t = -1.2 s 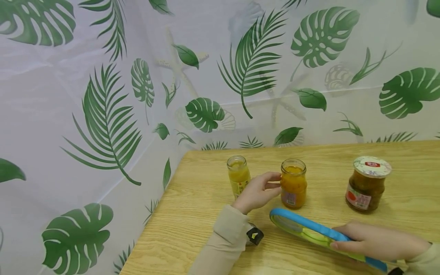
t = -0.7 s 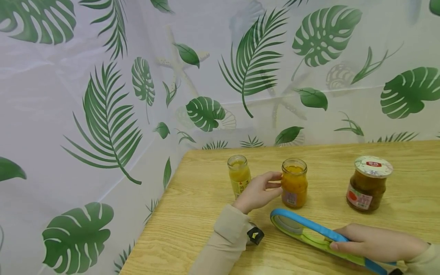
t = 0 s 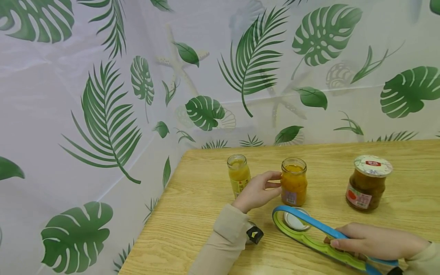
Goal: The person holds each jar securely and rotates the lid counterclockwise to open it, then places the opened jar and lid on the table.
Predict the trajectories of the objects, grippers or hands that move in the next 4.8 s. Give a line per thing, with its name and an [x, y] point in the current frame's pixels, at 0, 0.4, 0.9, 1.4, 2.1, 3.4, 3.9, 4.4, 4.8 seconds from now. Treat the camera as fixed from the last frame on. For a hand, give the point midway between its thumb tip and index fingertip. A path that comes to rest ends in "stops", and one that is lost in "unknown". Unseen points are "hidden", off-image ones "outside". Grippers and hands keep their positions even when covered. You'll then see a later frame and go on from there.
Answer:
blue and green jar opener: [326, 238] [327, 238] [341, 221] [343, 207] [344, 191] [349, 195] [349, 196] [360, 194] [363, 191]
wide brown jar with patterned lid: [366, 185] [366, 185] [366, 185] [366, 185] [366, 185] [368, 183] [373, 189] [367, 205] [360, 222]
right hand: [334, 234] [335, 233] [342, 217] [348, 206] [353, 197] [361, 200] [363, 201] [375, 198] [379, 194]

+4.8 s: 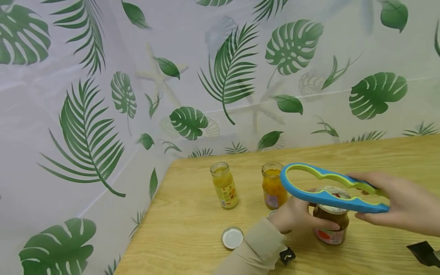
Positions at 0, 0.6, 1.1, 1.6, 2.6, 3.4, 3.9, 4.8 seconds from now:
blue and green jar opener: [333, 189] [338, 187] [341, 194] [350, 197] [356, 200] [354, 201] stops
left hand: [339, 203] [328, 203] stops
right hand: [347, 191] [349, 189] [352, 195] [361, 198] [367, 200] stops

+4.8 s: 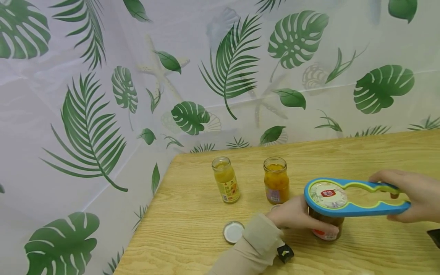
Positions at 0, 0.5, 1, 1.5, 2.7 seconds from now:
blue and green jar opener: [356, 198] [356, 201] [359, 212] [357, 219] [355, 214]
wide brown jar with patterned lid: [327, 215] [326, 216] [327, 228] [325, 239] [323, 231]
left hand: [332, 204] [332, 205] [330, 218] [326, 226] [327, 220]
right hand: [369, 197] [369, 198] [370, 203] [366, 208] [366, 204]

